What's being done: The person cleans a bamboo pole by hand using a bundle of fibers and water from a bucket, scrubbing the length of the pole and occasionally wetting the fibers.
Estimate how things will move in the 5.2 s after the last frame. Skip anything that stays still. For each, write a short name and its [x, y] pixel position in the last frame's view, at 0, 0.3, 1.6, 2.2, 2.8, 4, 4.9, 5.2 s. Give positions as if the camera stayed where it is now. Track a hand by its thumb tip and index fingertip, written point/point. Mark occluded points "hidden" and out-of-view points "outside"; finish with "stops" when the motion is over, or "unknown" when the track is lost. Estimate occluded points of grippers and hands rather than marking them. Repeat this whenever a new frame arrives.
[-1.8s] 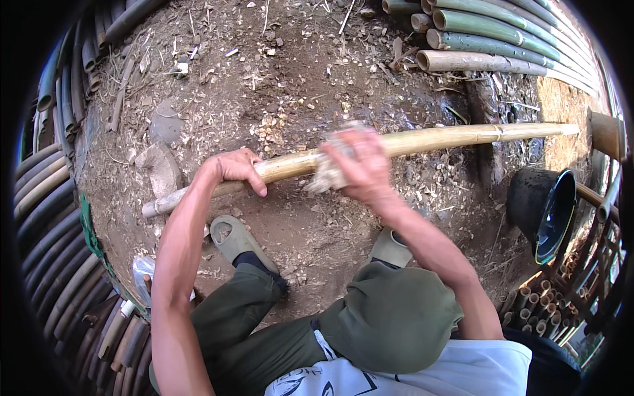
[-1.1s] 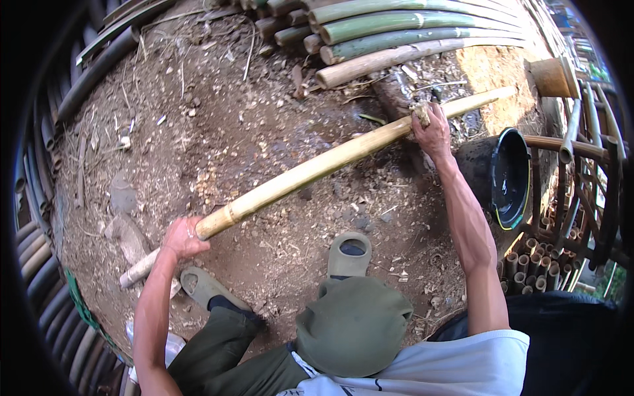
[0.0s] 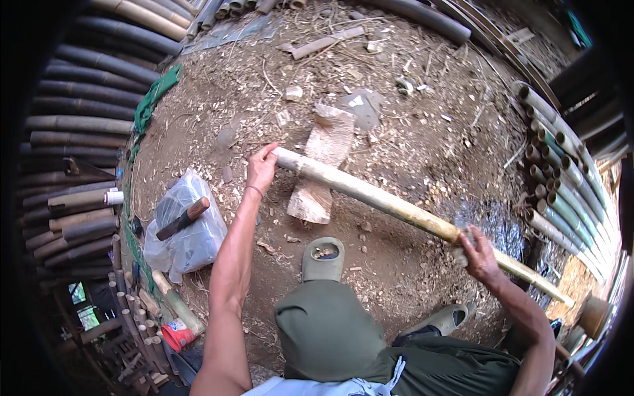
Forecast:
yellow-green bamboo pole: [406, 211] [388, 203] [411, 223] [397, 218] [392, 216] [427, 235] [424, 235] [443, 243]
bundle of pale fibers: [464, 247] [308, 189] [319, 197] [310, 175] [297, 191] [495, 252] [300, 194] [480, 259]
left hand: [279, 150]/[281, 145] [287, 157]/[290, 151] [275, 176]/[289, 178] [293, 164]/[300, 173] [271, 161]/[308, 176] [290, 171]/[290, 180] [287, 178]/[298, 178] [283, 183]/[288, 180]
right hand: [467, 251]/[463, 234] [322, 183]/[317, 161] [334, 201]/[331, 180] [323, 190]/[331, 175] [307, 198]/[299, 172] [484, 247]/[486, 253] [306, 199]/[303, 175] [469, 269]/[476, 243]

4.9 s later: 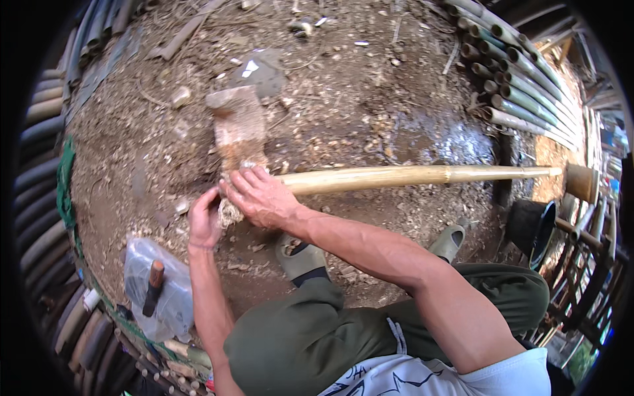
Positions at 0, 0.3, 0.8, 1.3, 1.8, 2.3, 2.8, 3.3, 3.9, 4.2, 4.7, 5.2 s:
yellow-green bamboo pole: [386, 177] [397, 177] [375, 175] [369, 171] [381, 174] [377, 169] [404, 173] [429, 158] [468, 140] [589, 152] [608, 252] outside
bundle of pale fibers: [234, 203] [446, 178] [316, 198] [270, 195] [244, 196] [249, 195] [247, 202] [500, 167] [536, 233] stops
left hand: [213, 189]/[224, 182] [212, 197]/[216, 190] [222, 178]/[228, 189] [200, 187]/[229, 178] [218, 194]/[233, 187] [227, 170]/[233, 179] [212, 177]/[222, 177] [182, 167]/[189, 173] [149, 118]/[149, 127] [201, 103]/[192, 108] [366, 48]/[358, 41] [390, 10]/[381, 9]
right hand: [243, 204]/[226, 181] [446, 187]/[442, 161] [317, 205]/[298, 178] [269, 193]/[247, 174] [246, 194]/[221, 172] [262, 187]/[238, 168] [254, 201]/[234, 177] [504, 179]/[503, 163] [525, 152]/[509, 146] [613, 175]/[605, 156] unknown

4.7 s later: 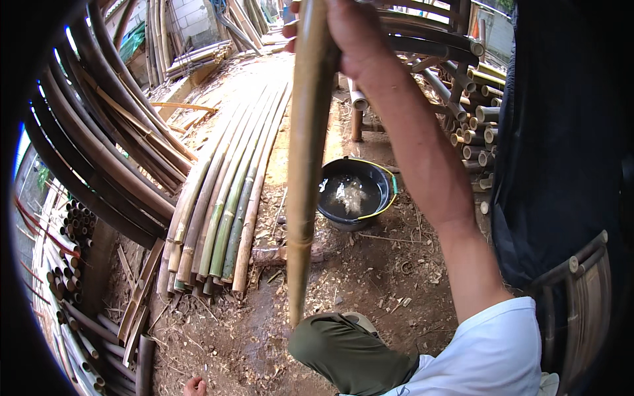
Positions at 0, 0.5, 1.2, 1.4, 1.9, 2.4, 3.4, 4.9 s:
yellow-green bamboo pole: [310, 109] [579, 207] [525, 236] [497, 233] [469, 175] [469, 207] [487, 246] [487, 246]
machete: hidden [480, 336] [480, 336] [480, 336] [480, 336] [480, 336] [470, 356] [496, 366]
left hand: [203, 382]/[201, 377] [180, 348]/[181, 347] [191, 321]/[191, 323] [191, 333]/[193, 335] [201, 342]/[199, 340] [206, 338]/[204, 340] [211, 321]/[206, 317] [209, 295]/[206, 291]

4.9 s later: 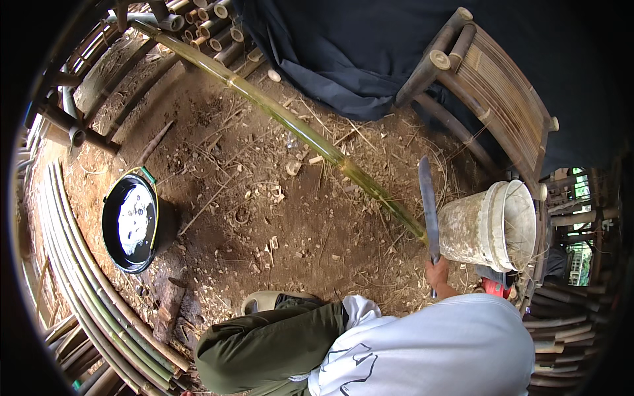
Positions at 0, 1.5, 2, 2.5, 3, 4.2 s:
yellow-green bamboo pole: [292, 124] [294, 110] [265, 73] [188, 72] stops
grey-brown bamboo pole: [91, 310] [91, 310] [91, 310] [118, 335] [124, 319] [255, 346]
left hand: [189, 388]/[186, 386] [189, 393]/[191, 392] outside outside [177, 390]/[173, 387] [377, 395]/outside
right hand: [427, 261]/[434, 261] [417, 229]/[422, 211] [418, 214]/[424, 199] [217, 202]/[207, 196] [165, 303]/[150, 297] [227, 340]/[219, 331]

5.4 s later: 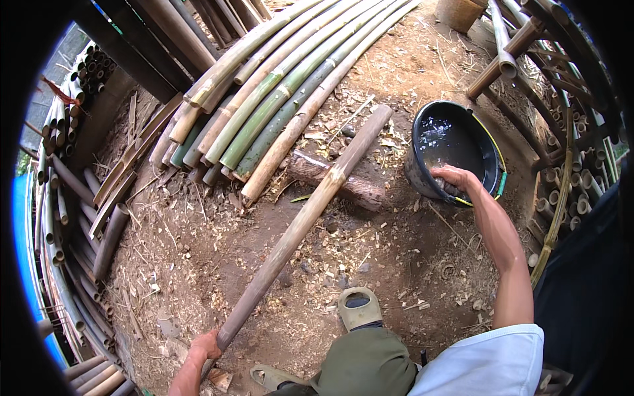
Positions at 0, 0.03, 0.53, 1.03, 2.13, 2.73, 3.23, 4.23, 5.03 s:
bundle of pale fibers: [446, 181] [445, 182] [434, 161] [286, 236] [355, 137] [301, 209] [387, 111] [369, 137] [337, 168]
grey-brown bamboo pole: [300, 228] [298, 231] [283, 257] [280, 265] [293, 266] [283, 271] [289, 261] [287, 259] [295, 261]
left hand: [221, 352]/[216, 337] [217, 358]/[212, 343] [279, 293]/[257, 275] [270, 303]/[261, 292] [277, 306]/[274, 294] [274, 302]/[258, 287] [272, 304]/[260, 289] [275, 292]/[259, 277] [277, 297]/[262, 281]
right hand: [428, 174]/[427, 179] [425, 175]/[423, 178] [434, 144]/[423, 134] [295, 227]/[292, 220] [338, 147]/[338, 145] [295, 218]/[294, 212] [379, 96]/[388, 93] [366, 138]/[361, 124] [320, 178]/[320, 176]

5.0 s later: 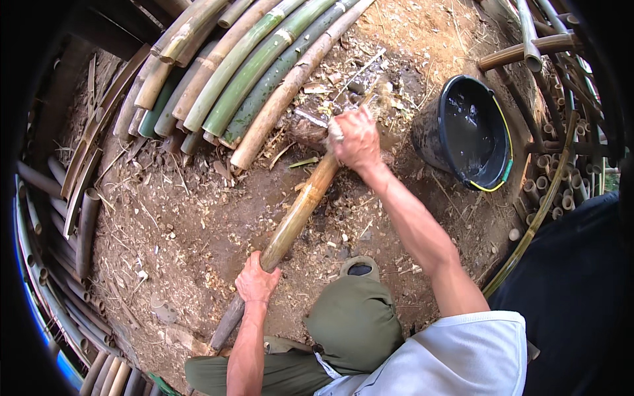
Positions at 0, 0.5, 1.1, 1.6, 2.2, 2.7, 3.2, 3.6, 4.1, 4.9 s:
bundle of pale fibers: [340, 129] [293, 214] [369, 97] [355, 109] [324, 157] [283, 255] [265, 261] [295, 220] [310, 181] [455, 147]
grey-brown bamboo pole: [289, 228] [273, 248] [287, 232] [284, 236] [286, 235] [277, 247] [271, 256] [271, 259] [268, 255] [281, 228]
left hand: [275, 270]/[257, 254] [274, 274]/[260, 257] [276, 264]/[258, 241] [274, 267]/[257, 245] [282, 269]/[278, 252] [276, 268]/[257, 247] [264, 303]/[255, 291] [264, 301]/[249, 285] [258, 302]/[241, 289] [269, 286]/[254, 266]
right hand: [324, 143]/[324, 141] [298, 185]/[296, 178] [353, 106]/[353, 102] [344, 113]/[343, 112] [330, 134]/[331, 129] [271, 247]/[264, 239] [268, 250]/[265, 244] [283, 217]/[282, 203] [310, 174]/[305, 160] [448, 149]/[447, 141]

